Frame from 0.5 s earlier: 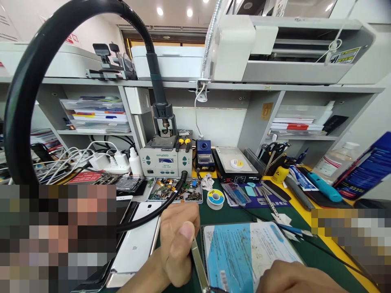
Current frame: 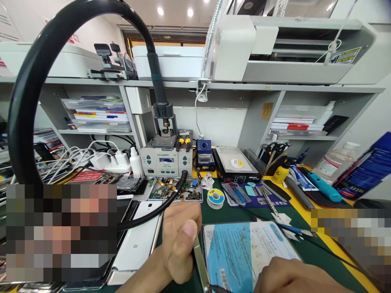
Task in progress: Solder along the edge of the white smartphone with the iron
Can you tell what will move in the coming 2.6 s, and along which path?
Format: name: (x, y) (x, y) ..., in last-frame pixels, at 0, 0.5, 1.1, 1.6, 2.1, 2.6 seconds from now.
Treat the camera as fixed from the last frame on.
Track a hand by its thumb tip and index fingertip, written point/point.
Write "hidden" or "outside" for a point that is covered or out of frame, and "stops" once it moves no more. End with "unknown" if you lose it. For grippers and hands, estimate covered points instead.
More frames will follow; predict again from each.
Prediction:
white smartphone: (201, 267) (192, 260) (187, 229) (192, 227) (193, 230) (174, 232)
left hand: (196, 218)/(189, 240) (195, 201)/(191, 233) (194, 178)/(191, 208) (193, 192)/(199, 210) (208, 242)/(189, 192) (183, 222)/(177, 210)

